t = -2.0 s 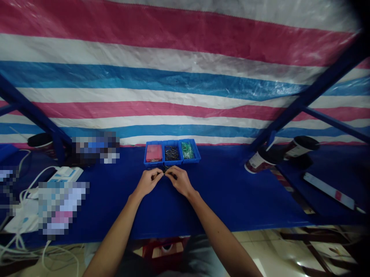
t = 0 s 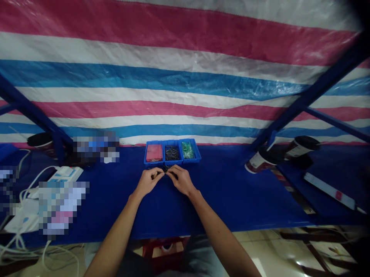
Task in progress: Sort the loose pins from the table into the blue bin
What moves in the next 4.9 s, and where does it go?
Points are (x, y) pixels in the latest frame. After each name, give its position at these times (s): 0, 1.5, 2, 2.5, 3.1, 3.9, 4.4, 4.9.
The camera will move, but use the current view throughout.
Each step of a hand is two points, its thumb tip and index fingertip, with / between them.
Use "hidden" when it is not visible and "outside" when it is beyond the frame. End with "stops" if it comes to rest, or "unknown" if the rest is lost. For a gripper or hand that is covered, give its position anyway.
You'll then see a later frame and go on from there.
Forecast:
small black pin: (165, 173) (165, 173) (165, 174) (166, 173) (173, 154) hidden hidden hidden
left hand: (163, 173)/(163, 174) (163, 173)/(163, 174) (163, 174)/(163, 175) (163, 173)/(163, 175) (155, 166)/(156, 168) (158, 167)/(158, 167) (160, 170)/(161, 170) (161, 171)/(162, 173)
right hand: (168, 173)/(166, 173) (168, 174)/(164, 173) (167, 174)/(163, 173) (168, 171)/(170, 177) (176, 157)/(174, 154) (174, 174)/(174, 176) (165, 172)/(165, 172) (164, 170)/(163, 170)

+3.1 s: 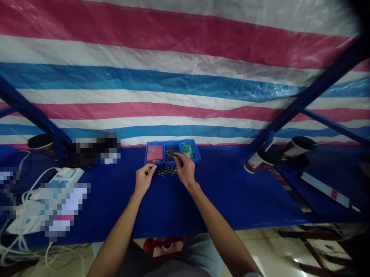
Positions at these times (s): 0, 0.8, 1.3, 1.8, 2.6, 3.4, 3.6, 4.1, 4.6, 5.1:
left hand: (156, 167)/(156, 169) (158, 168)/(158, 167) (160, 171)/(161, 171) (162, 172)/(162, 174) stops
right hand: (176, 158)/(174, 155) (174, 174)/(174, 177) (165, 172)/(166, 173) (164, 171)/(163, 171) (169, 172)/(166, 172) stops

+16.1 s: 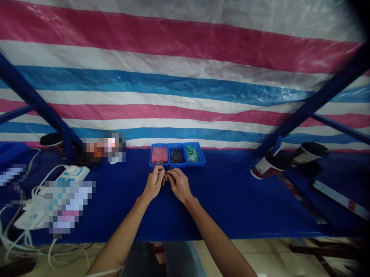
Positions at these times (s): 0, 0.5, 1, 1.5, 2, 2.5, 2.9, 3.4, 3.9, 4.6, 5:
left hand: (164, 171)/(166, 172) (167, 172)/(166, 173) (169, 174)/(170, 176) (170, 175)/(170, 178) (169, 175)/(170, 178) (170, 175)/(169, 179) (169, 175)/(169, 180) (169, 175)/(169, 178) stops
right hand: (170, 174)/(166, 173) (172, 175)/(167, 171) (173, 175)/(168, 171) (174, 174)/(169, 175) (173, 174)/(172, 179) (173, 174)/(172, 180) (173, 175)/(169, 176) (173, 174)/(170, 178) (173, 175)/(170, 173) (173, 174)/(171, 177) (173, 175)/(171, 173)

